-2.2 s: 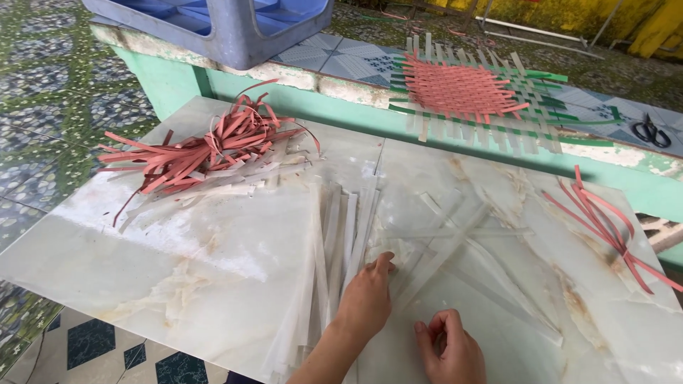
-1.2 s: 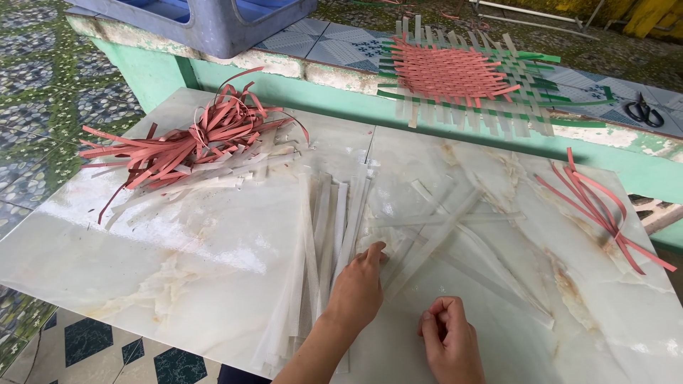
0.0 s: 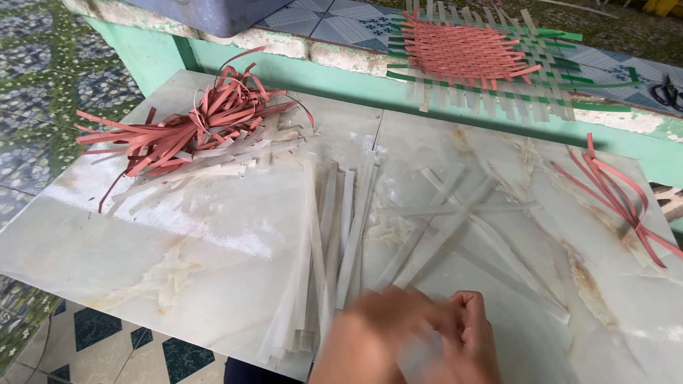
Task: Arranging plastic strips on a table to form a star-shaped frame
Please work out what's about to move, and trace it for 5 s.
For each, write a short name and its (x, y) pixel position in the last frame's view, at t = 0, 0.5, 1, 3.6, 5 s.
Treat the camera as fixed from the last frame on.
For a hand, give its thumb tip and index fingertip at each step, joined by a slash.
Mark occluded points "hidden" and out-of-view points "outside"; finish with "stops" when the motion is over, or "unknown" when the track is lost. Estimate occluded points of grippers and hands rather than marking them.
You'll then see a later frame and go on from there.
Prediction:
translucent white plastic strip: (355, 233) (355, 233) (361, 222) (491, 317) hidden
translucent white plastic strip: (420, 226) (420, 226) (420, 226) (424, 219) (425, 213)
left hand: (429, 313)/(422, 286) (342, 275)/(327, 279) (331, 275)/(324, 279) (425, 246)/(429, 229) (425, 249)/(429, 229)
right hand: (444, 309)/(446, 312) (443, 306)/(445, 311) (445, 306)/(446, 312) outside unknown

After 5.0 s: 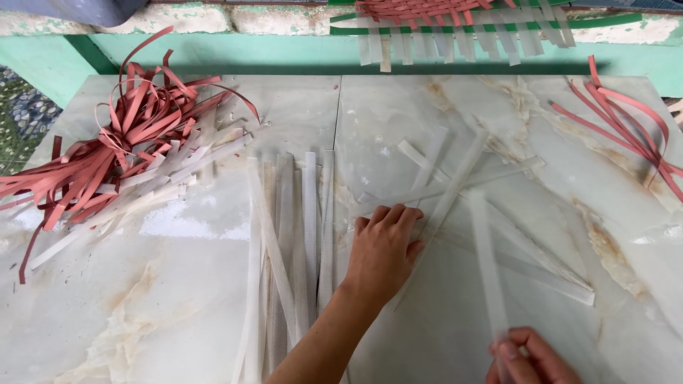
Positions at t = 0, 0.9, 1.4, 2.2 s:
translucent white plastic strip: hidden (593, 184) (467, 285) (464, 306)
left hand: (417, 244)/(418, 220) (418, 245)/(416, 218) (409, 236)/(411, 215) (388, 259)/(378, 226)

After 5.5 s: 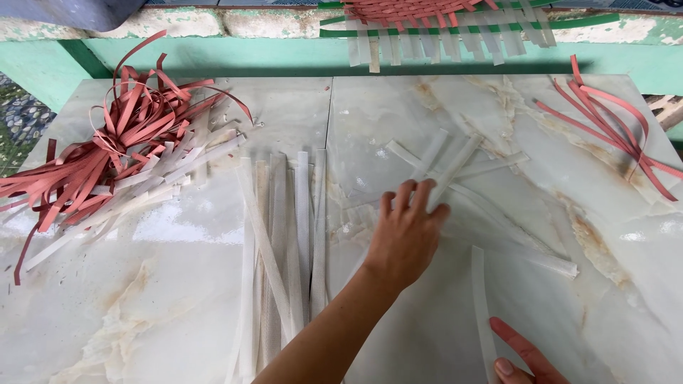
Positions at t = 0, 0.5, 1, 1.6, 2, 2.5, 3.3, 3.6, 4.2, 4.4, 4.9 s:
translucent white plastic strip: hidden hidden (584, 334) (578, 332) (539, 333) (516, 317) (505, 315) (482, 313) (435, 289) (434, 276) (423, 265)
left hand: (432, 233)/(437, 216) (501, 249)/(508, 249) (490, 247)/(505, 247) (486, 247)/(503, 249) (488, 253)/(499, 258) (497, 276)/(512, 260) (430, 239)/(434, 214) (419, 246)/(424, 229) (402, 243)/(419, 225) stops

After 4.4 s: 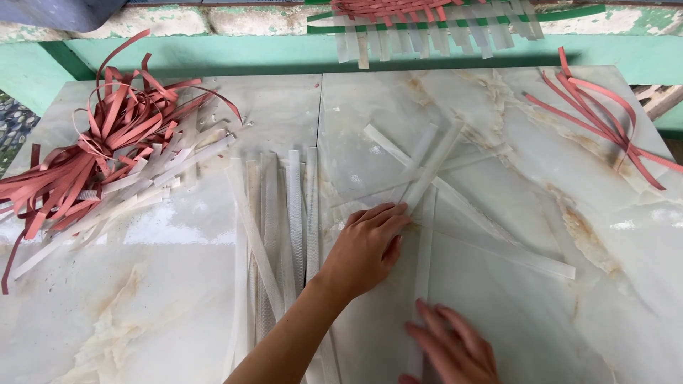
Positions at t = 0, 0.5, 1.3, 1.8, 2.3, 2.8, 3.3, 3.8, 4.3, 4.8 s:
translucent white plastic strip: (424, 272) (414, 262) (415, 241) (401, 237) stops
curved translucent white plastic strip: (444, 188) (444, 188) (444, 188) (444, 188) (444, 188) (431, 193) (437, 204) stops
translucent white plastic strip: (422, 175) (422, 175) (431, 146) (424, 149) (422, 154) (415, 167) (405, 174) stops
translucent white plastic strip: (411, 199) (414, 200) (416, 197) (416, 197) (416, 197) (396, 241) (402, 261) (389, 259) (381, 250) (394, 224)
translucent white plastic strip: (392, 202) (394, 200) (381, 219) (379, 221) (377, 220) (376, 227) (378, 228) (383, 223) (383, 223) hidden
left hand: (394, 240)/(410, 221) (391, 240)/(410, 220) (423, 171)/(434, 152) (411, 154)/(421, 133) (396, 182)/(405, 144) (404, 190)/(408, 155) (370, 264)/(367, 234) (378, 283)/(366, 269) (380, 254)/(367, 256) (394, 241)/(377, 250)
right hand: (400, 369)/(412, 317) (386, 330)/(397, 275) (378, 330)/(400, 274) (379, 320)/(398, 268) (450, 245)/(467, 202) (467, 251)/(477, 220) (399, 307)/(400, 271) (433, 270)/(436, 245) (433, 260)/(445, 232) (433, 259)/(445, 234)

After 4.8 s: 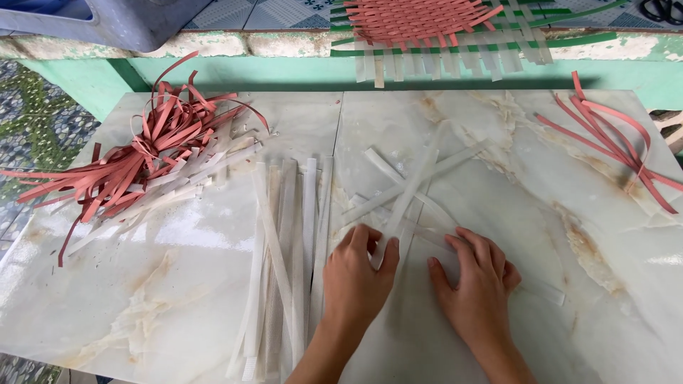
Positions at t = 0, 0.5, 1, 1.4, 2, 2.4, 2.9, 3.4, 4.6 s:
curved translucent white plastic strip: (440, 214) (440, 214) (440, 214) (440, 214) (440, 214) (440, 214) (441, 212) (435, 228) (488, 222)
translucent white plastic strip: (467, 254) (469, 254) (464, 252) (462, 255) (458, 253) (449, 250) (441, 248) stops
left hand: (395, 241)/(379, 249) (385, 239)/(389, 227) (387, 251)/(399, 235) (410, 261)/(397, 242) (405, 260)/(394, 243) (401, 257)/(400, 232) stops
right hand: (433, 264)/(446, 241) (435, 263)/(446, 243) (436, 264)/(446, 243) (438, 263)/(447, 243) (442, 259)/(454, 244) (443, 255)/(471, 224) (451, 218)/(440, 208) (447, 230)/(443, 230) (533, 221)/(542, 243)

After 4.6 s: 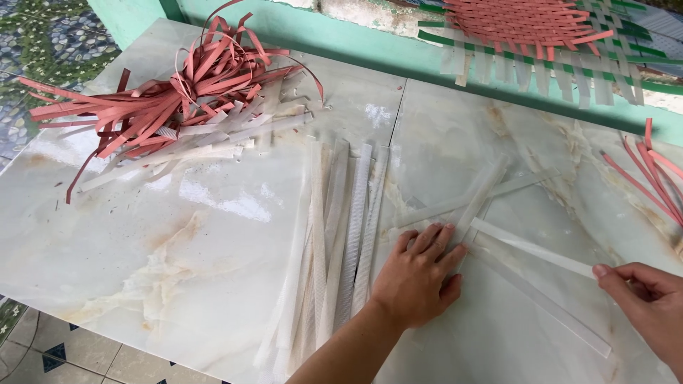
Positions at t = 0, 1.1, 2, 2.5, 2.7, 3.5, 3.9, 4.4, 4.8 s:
curved translucent white plastic strip: (550, 256) (561, 225) (523, 245) (521, 243) (521, 237) (513, 228) (503, 222) (507, 235) (507, 231)
right hand: (600, 267)/(601, 290) (593, 231)/(591, 252) (569, 263)/(561, 266) (573, 263)/(565, 265) (572, 259)/(567, 264) (485, 211)/(486, 227) (500, 220)/(511, 241) (503, 229)/(504, 247) (499, 224)/(512, 243)

